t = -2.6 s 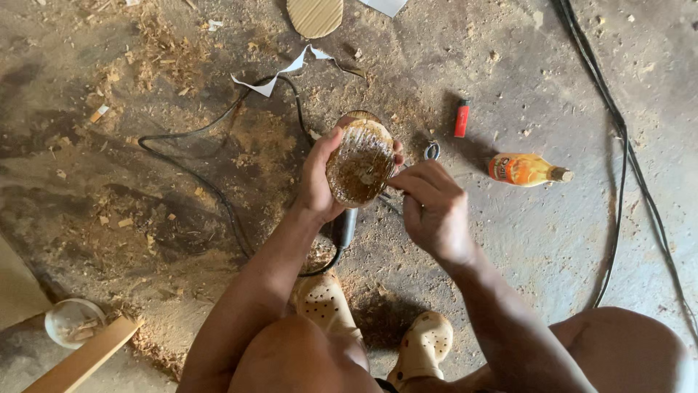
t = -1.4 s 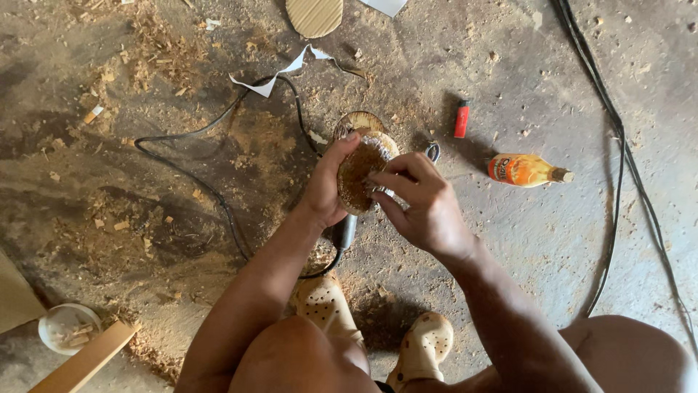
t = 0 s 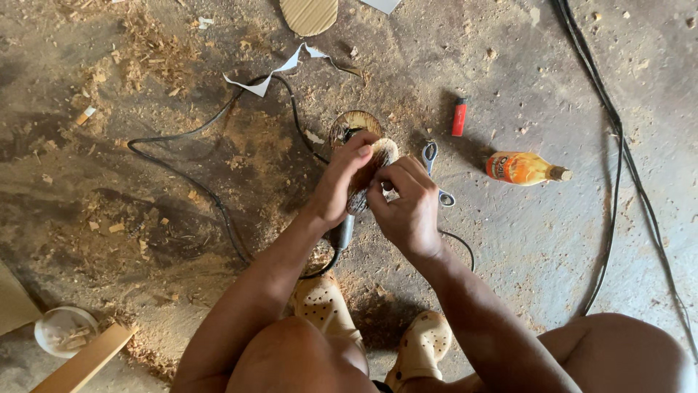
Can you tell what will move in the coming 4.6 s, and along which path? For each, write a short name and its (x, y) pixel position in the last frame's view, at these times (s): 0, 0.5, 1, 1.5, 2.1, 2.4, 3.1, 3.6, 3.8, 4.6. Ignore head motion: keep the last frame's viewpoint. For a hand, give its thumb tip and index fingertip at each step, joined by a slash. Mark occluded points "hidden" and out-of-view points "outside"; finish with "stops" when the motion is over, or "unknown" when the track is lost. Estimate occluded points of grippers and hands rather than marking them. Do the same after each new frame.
glue-coated cardboard disc with white back: (371, 172) (349, 168) (324, 159) (330, 158) (328, 161) (340, 168) (334, 194) (340, 217) (341, 218) (344, 169)
left hand: (368, 153)/(382, 152) (326, 129)/(376, 139) (293, 122)/(347, 130) (297, 124)/(350, 132) (294, 124)/(350, 132) (316, 129)/(351, 145) (324, 137)/(356, 150) (324, 153)/(353, 168) (323, 155)/(354, 167) (305, 112)/(334, 116)
right hand: (377, 181)/(377, 178) (459, 162)/(461, 180) (420, 186)/(423, 195) (344, 192)/(344, 186) (413, 189)/(407, 188) (363, 182)/(351, 172) (351, 189)/(334, 191) (365, 210)/(347, 192) (370, 208)/(362, 194) (400, 171)/(368, 169)

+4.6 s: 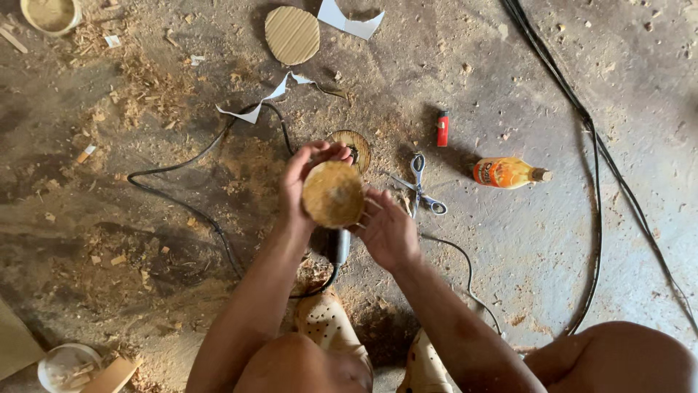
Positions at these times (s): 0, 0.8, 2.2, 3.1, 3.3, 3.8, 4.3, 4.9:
glue-coated cardboard disc with white back: (334, 194) (406, 108) (409, 67) stops
orange and grey angle grinder: (341, 227) (341, 227) (341, 227) (332, 193) (335, 185) (344, 202) (364, 229) (364, 229)
red lighter: (443, 129) hidden (449, 119) (428, 102) (395, 173) (379, 183) (383, 205) (390, 245)
left hand: (294, 145)/(320, 147) (303, 83)/(316, 54) (252, 85)/(240, 57) (342, 218)/(316, 208) (349, 214)/(317, 204) (352, 224)/(315, 205) (324, 222)/(318, 228) (399, 252)/(396, 237)
right hand: (388, 191)/(358, 191) (461, 96)/(418, 88) (450, 124)/(454, 119) (437, 84)/(423, 112) (407, 157)/(394, 176) (391, 157)/(379, 190) (388, 203)/(411, 205) (391, 226)/(386, 240)

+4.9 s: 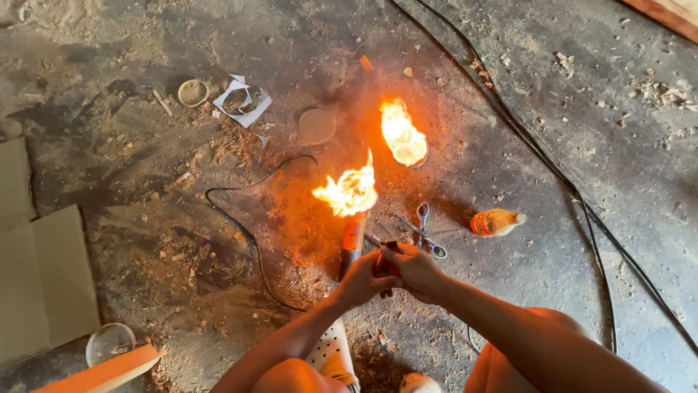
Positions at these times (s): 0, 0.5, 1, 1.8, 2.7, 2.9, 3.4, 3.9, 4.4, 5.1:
orange and grey angle grinder: (353, 231) (353, 231) (353, 231) (353, 232) (356, 235) (354, 235) (350, 230) (351, 232) (345, 222) (338, 221)
red lighter: (384, 262) (390, 255) (403, 256) (400, 251) (395, 254) (394, 254) (397, 256) (413, 278) (389, 237) (371, 209)
left hand: (398, 282)/(396, 269) (393, 277)/(388, 278) (385, 280)/(392, 279) (361, 253)/(356, 255) (365, 268)/(355, 258) (363, 268)/(351, 255) (359, 269)/(350, 256) (354, 269)/(348, 251) (350, 261)/(342, 242) (344, 265)/(335, 245)
right hand: (386, 249)/(383, 263) (384, 234)/(380, 253) (387, 235)/(382, 262) (392, 258)/(400, 257) (391, 265)/(400, 261) (393, 264)/(406, 265) (399, 265)/(409, 266) (414, 289)/(425, 292) (393, 243)/(396, 240) (373, 196)/(370, 215)

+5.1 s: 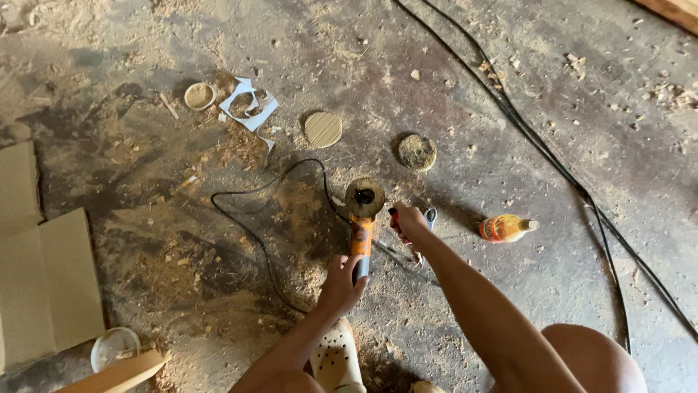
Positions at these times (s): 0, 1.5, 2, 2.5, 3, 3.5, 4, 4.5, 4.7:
orange and grey angle grinder: (361, 235) (396, 267) (396, 267) (396, 267) (396, 267) (396, 267) (393, 229) (389, 217) (386, 216)
red lighter: (395, 219) hidden hidden hidden hidden hidden (489, 249) (463, 213) (463, 213)
left hand: (366, 278)/(358, 257) (364, 277)/(353, 249) (376, 283)/(361, 254) (380, 277)/(369, 252) (380, 280)/(369, 262) (354, 247)/(349, 226) (406, 246)/(385, 233) (402, 233)/(378, 219) (399, 228)/(376, 214)
right hand: (397, 206)/(394, 225) (434, 259)/(453, 252) (439, 252)/(450, 263) (451, 236)/(464, 243) (453, 241)/(469, 250) (461, 275)/(470, 274) (465, 269)/(466, 265) (452, 164)/(455, 168) (456, 202)/(458, 207)

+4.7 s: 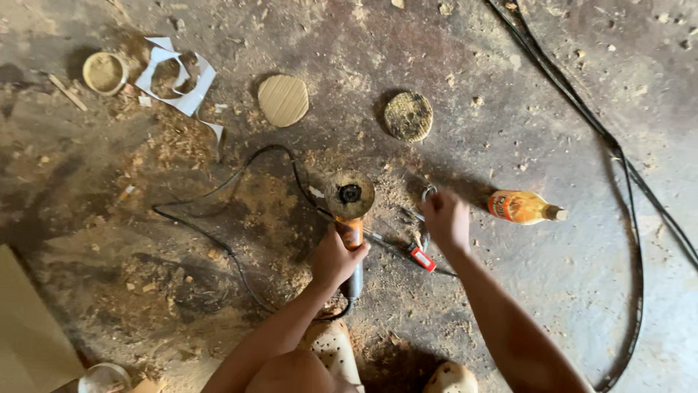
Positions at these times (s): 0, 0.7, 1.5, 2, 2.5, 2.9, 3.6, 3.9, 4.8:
orange and grey angle grinder: (350, 236) (343, 228) (359, 227) (363, 228) (357, 235) (361, 238) (376, 250) (387, 245) (420, 280)
red lighter: (422, 259) (425, 252) (433, 251) (414, 237) (460, 316) (468, 325) (473, 308) (479, 312) (447, 228)
left hand: (367, 244)/(341, 228) (358, 242)/(348, 229) (360, 230)/(338, 198) (360, 238)/(338, 204) (353, 230)/(325, 207) (352, 226)/(323, 207) (366, 227)/(340, 203) (377, 228)/(350, 208) (390, 253)/(367, 223)
right hand: (429, 202)/(431, 207) (425, 246)/(424, 241) (423, 220)/(409, 224) (407, 192)/(395, 219) (444, 259)/(425, 288) (443, 261)/(426, 289) (439, 227)/(420, 257) (448, 230)/(429, 259) (416, 185)/(414, 203)

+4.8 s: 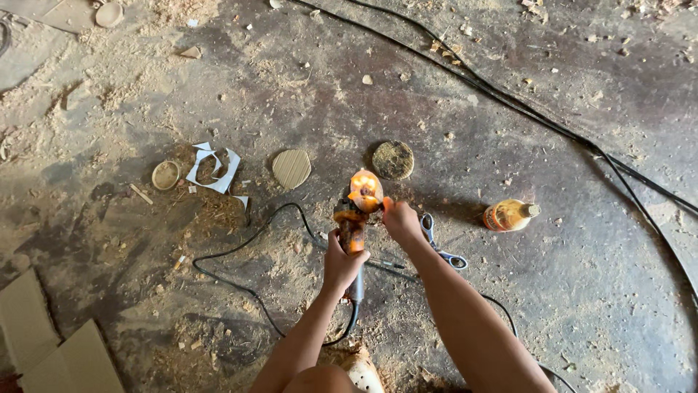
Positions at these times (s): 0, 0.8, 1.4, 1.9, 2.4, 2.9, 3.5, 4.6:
glue-coated cardboard disc with white back: (393, 160) (393, 160) (393, 160) (404, 156) (426, 172) (365, 208) (363, 226) (372, 247)
orange and grey angle grinder: (352, 236) (345, 221) (346, 221) (344, 221) (334, 230) stops
red lighter: (387, 206) (398, 234) (393, 221) (380, 214) (380, 214) (380, 214) (380, 214) hidden
left hand: (366, 255)/(344, 233) (363, 241)/(338, 222) (365, 253)/(353, 228) (367, 254)/(353, 246) (354, 254)/(353, 240) (322, 196)/(327, 196) (320, 210)/(319, 205) (339, 240)/(330, 225)
right hand: (385, 197)/(390, 216) (415, 223)/(406, 256) (409, 242)/(415, 246) (405, 157)/(420, 160) (429, 171)/(433, 168) (371, 195)/(369, 188) (376, 208)/(380, 202) (366, 229)/(374, 215)

